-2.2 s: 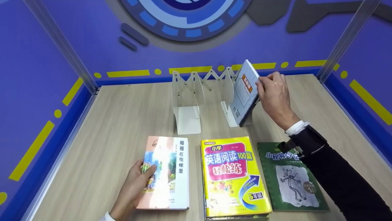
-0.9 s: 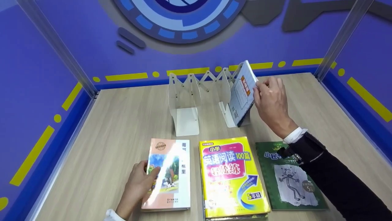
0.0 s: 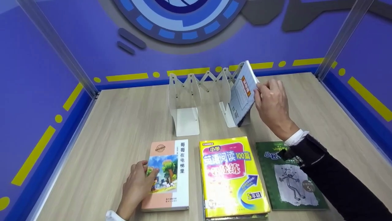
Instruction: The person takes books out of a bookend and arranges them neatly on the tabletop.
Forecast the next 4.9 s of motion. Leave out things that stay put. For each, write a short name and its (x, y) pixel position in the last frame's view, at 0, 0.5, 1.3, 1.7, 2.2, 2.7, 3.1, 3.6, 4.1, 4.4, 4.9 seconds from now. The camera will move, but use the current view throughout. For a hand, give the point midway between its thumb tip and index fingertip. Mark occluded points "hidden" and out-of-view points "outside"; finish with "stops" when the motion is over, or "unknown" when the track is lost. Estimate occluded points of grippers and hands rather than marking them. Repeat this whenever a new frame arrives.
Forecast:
light blue book with orange title banner: (243, 92) (243, 92) (245, 93) (245, 94) (244, 96) (245, 102) (245, 105) (247, 106) (252, 107) (254, 109) (255, 114)
left hand: (155, 167) (157, 169) (157, 171) (158, 174) (159, 174) (158, 174) (157, 172) (153, 169) (159, 165) (171, 158) (198, 157)
right hand: (257, 89) (258, 90) (259, 94) (258, 97) (257, 104) (256, 114) (254, 116) (262, 118) (269, 121) (271, 123) (276, 129)

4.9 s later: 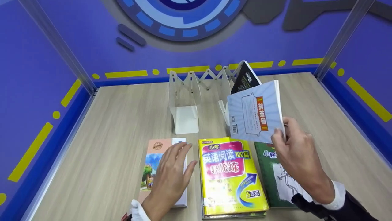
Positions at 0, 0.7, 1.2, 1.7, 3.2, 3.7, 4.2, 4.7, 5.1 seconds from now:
light blue book with orange title banner: (255, 113) (226, 137) (215, 147) (209, 150) (195, 142) (211, 148) (225, 150) (232, 151) (240, 149)
left hand: (197, 155) (219, 167) (215, 167) (209, 166) (187, 145) (202, 147) (216, 148) (223, 147) (227, 146)
right hand: (276, 127) (250, 143) (238, 147) (235, 149) (238, 145) (239, 143) (241, 144) (248, 143) (254, 142)

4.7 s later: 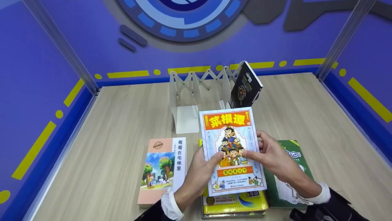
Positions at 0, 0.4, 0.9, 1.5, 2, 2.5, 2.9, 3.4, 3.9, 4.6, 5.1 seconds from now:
light blue book with orange title banner: (232, 150) (239, 149) (253, 145) (281, 142) (295, 146) (297, 154) (296, 160) (294, 165) (292, 168) (290, 170) (289, 171)
left hand: (222, 146) (227, 145) (229, 146) (230, 137) (232, 115) (242, 106) (245, 101) (249, 99) (253, 97) (258, 94) (258, 94)
right hand: (247, 143) (253, 142) (268, 139) (296, 137) (310, 141) (309, 148) (306, 153) (302, 157) (302, 161) (302, 164) (304, 168)

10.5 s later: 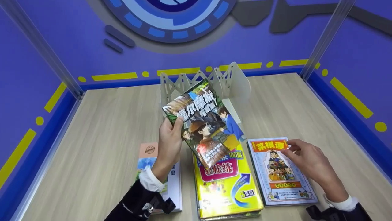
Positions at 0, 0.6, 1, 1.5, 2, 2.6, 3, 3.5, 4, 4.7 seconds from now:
black Sherlock Holmes book: (204, 124) (215, 138) (217, 138) (222, 140) (226, 144) (229, 150) (229, 155) (232, 158) (238, 152) (263, 143)
left hand: (184, 116) (197, 129) (197, 128) (203, 129) (208, 132) (211, 133) (211, 139) (211, 144) (202, 138) (168, 118)
right hand: (285, 150) (263, 137) (245, 129) (241, 131) (240, 136) (239, 135) (239, 138) (241, 140) (245, 134) (270, 126)

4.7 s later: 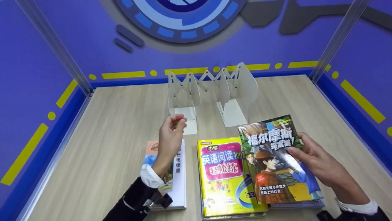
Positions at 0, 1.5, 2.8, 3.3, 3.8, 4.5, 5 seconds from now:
black Sherlock Holmes book: (279, 160) (311, 158) (297, 165) (292, 166) (290, 167) (288, 170) (288, 171)
left hand: (186, 121) (171, 97) stops
right hand: (288, 142) (330, 142) (308, 148) (303, 152) (301, 152) (299, 159) (298, 160)

